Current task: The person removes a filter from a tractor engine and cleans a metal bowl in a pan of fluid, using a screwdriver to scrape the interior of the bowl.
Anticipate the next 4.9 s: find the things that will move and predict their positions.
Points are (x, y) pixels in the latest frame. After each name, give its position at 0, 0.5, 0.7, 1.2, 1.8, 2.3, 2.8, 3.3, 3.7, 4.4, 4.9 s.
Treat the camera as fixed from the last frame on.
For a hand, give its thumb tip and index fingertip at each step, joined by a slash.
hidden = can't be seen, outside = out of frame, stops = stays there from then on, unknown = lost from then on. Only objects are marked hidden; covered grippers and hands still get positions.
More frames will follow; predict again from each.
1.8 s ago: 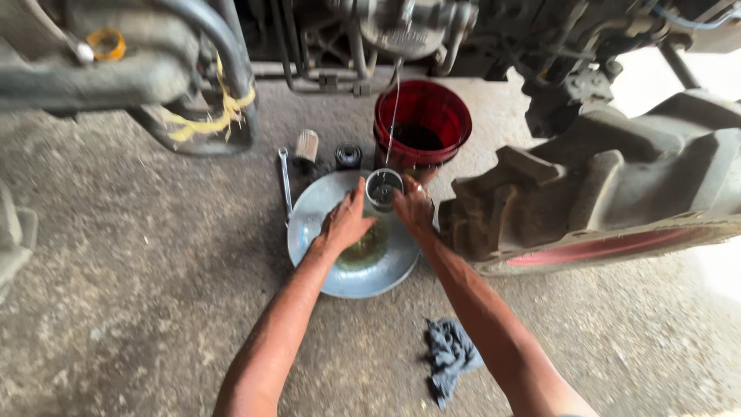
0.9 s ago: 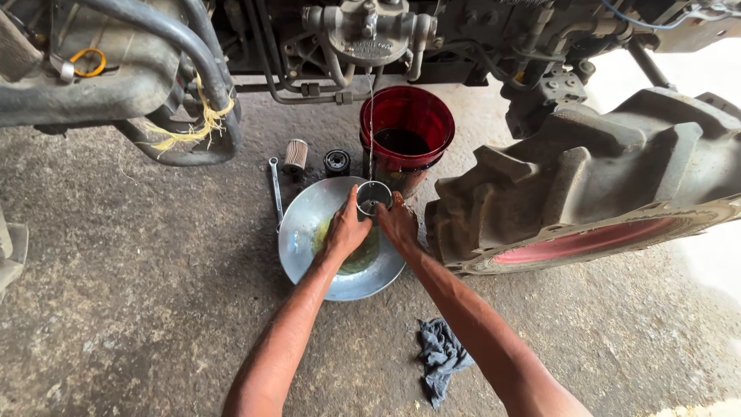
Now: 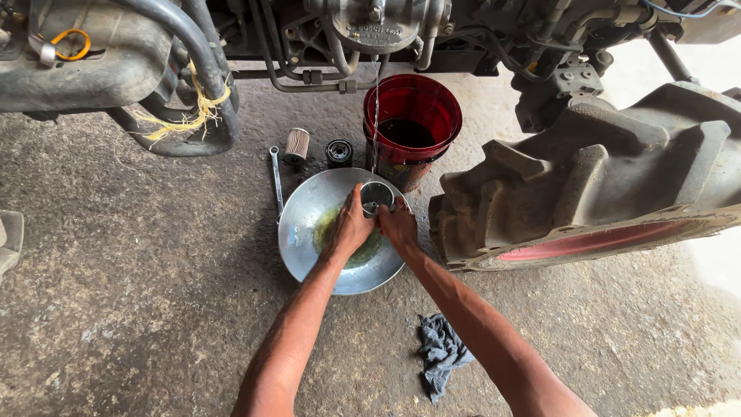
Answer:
cylindrical metal filter bowl: (375, 199) (371, 184) (381, 175) (390, 159) (385, 169) (379, 181) (380, 182) (377, 185) (354, 186) (369, 205) (375, 188)
left hand: (378, 215)/(358, 182) (381, 198)/(361, 170) (392, 185)/(370, 159) (406, 185)/(378, 149) (381, 194)/(369, 158) (360, 201)/(366, 179) (357, 199)/(366, 180) (362, 186)/(365, 178) (338, 194)/(345, 193) (334, 193)/(339, 188) (339, 202)/(339, 201)
right hand: (383, 205)/(389, 206) (382, 205)/(393, 185) (370, 201)/(404, 170) (375, 185)/(413, 153) (371, 193)/(404, 159) (375, 205)/(400, 162) (375, 201)/(401, 159) (373, 210)/(388, 168) (362, 209)/(374, 166) (378, 208)/(381, 195) (378, 192)/(383, 191)

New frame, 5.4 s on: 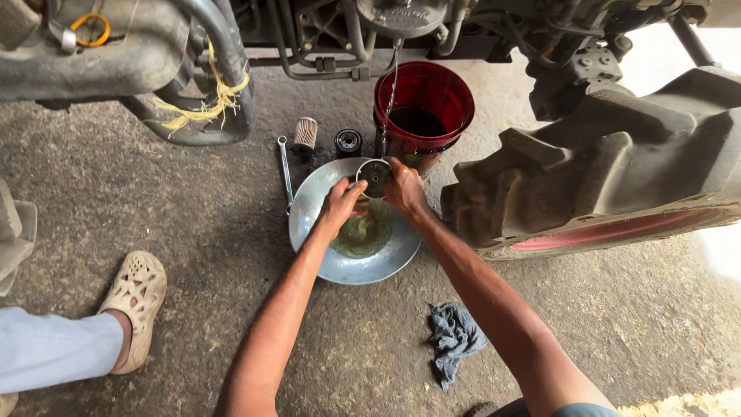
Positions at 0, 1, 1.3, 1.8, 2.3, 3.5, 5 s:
cylindrical metal filter bowl: (374, 178) (369, 194) (377, 208) (378, 196) (381, 195) (375, 178) (368, 168)
left hand: (363, 183)/(364, 181) (351, 174)/(362, 185) (367, 183)/(372, 194) (365, 170)/(357, 172) (374, 168)/(365, 170) (349, 160)/(366, 170) (342, 149)/(359, 157)
right hand: (387, 174)/(383, 163) (363, 214)/(359, 212) (368, 223)/(368, 209) (368, 198)/(360, 190) (372, 199)/(366, 183) (385, 210)/(374, 192) (379, 170)/(378, 172)

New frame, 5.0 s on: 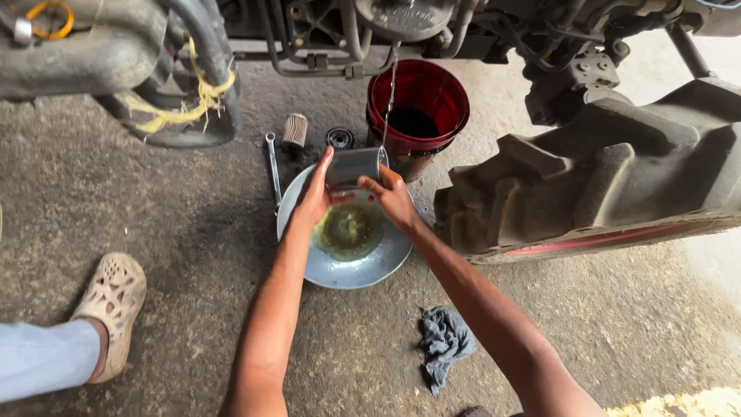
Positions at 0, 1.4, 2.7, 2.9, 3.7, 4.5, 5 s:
cylindrical metal filter bowl: (354, 169) (366, 171) (375, 175) (376, 178) (376, 177) (379, 164) (366, 179)
left hand: (327, 149)/(345, 157) (331, 162)/(358, 172) (348, 173)/(377, 180) (351, 181)/(379, 182) (352, 178)/(379, 184) (352, 160)/(377, 162) (332, 162)/(340, 165)
right hand: (365, 172)/(364, 174) (388, 161)/(384, 157) (396, 151)/(392, 155) (395, 152)/(390, 157) (398, 149)/(391, 157) (405, 140)/(393, 141) (378, 175)/(378, 163)

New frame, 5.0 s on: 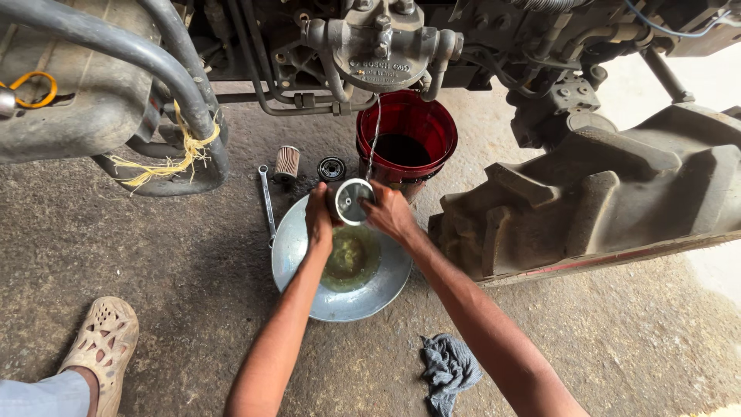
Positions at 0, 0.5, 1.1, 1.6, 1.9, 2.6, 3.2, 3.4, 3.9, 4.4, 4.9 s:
cylindrical metal filter bowl: (352, 202) (359, 222) (361, 201) (353, 216) (337, 226) (313, 259) (334, 265) (339, 263) (352, 238) (362, 213) (351, 204)
left hand: (317, 187)/(326, 189) (318, 188)/(323, 193) (338, 216)/(351, 207) (345, 244)/(353, 234) (304, 211)/(312, 216) (306, 222)/(313, 236) (340, 241)/(341, 241) (339, 239)/(339, 241) (338, 208)/(343, 211) (333, 183)/(341, 186) (325, 185)/(341, 193)
right hand: (363, 196)/(362, 185) (372, 213)/(367, 202) (376, 205)/(378, 184) (363, 217)/(368, 189) (356, 224)/(347, 200) (324, 280)/(322, 271) (339, 291)/(325, 282) (338, 285)/(326, 273) (347, 254)/(329, 231) (351, 216)/(339, 205) (356, 208)/(349, 207)

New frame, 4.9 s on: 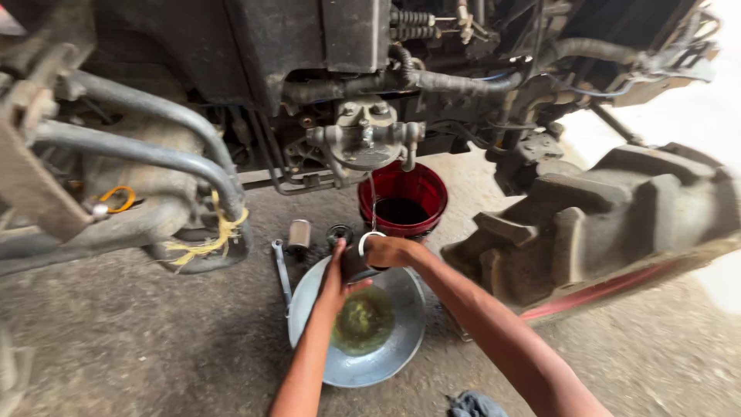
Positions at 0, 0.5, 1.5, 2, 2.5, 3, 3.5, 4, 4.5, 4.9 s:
cylindrical metal filter bowl: (362, 256) (368, 235) (384, 235) (357, 245) (358, 242) (340, 257) (334, 254) (332, 261) (334, 256) (355, 262)
left hand: (338, 243)/(353, 249) (342, 228)/(364, 233) (332, 244)/(345, 251) (353, 240)/(335, 232) (361, 242)/(335, 222) (310, 240)/(322, 244) (293, 238)/(320, 240) (296, 235)/(313, 236) (301, 237)/(314, 238) (330, 243)/(348, 252)
right hand: (367, 258)/(361, 258) (389, 223)/(378, 219) (377, 244)/(378, 232) (385, 230)/(377, 232) (385, 231)/(376, 230) (342, 257)/(352, 218) (365, 226)/(359, 224) (350, 243)/(344, 240) (354, 257)/(335, 248) (370, 288)/(359, 283)

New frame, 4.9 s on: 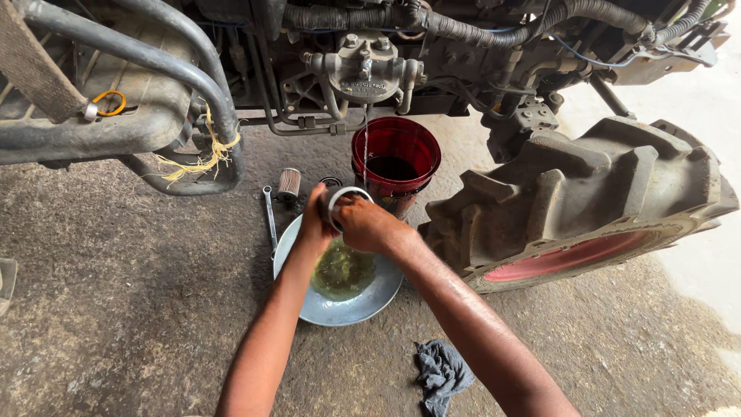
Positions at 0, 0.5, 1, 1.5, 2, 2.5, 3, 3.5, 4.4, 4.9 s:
cylindrical metal filter bowl: (342, 206) (355, 214) (359, 204) (351, 194) (355, 202) (354, 201) (355, 190) (370, 179) (368, 181) (362, 191)
left hand: (318, 187)/(336, 199) (337, 185)/(354, 208) (334, 183)/(348, 194) (325, 181)/(346, 189) (329, 200)/(358, 207) (332, 206)/(362, 209) (339, 204)/(369, 204) (346, 197)/(363, 202) (340, 196)/(349, 200) (339, 195)/(350, 199)
right hand: (355, 230)/(344, 225) (355, 233)/(348, 227) (351, 215)/(342, 209) (358, 216)/(350, 209) (363, 220)/(354, 217) (361, 218)/(354, 211) (352, 208)/(360, 185) (352, 192)/(388, 144) (352, 189)/(380, 148) (351, 184)/(380, 150)

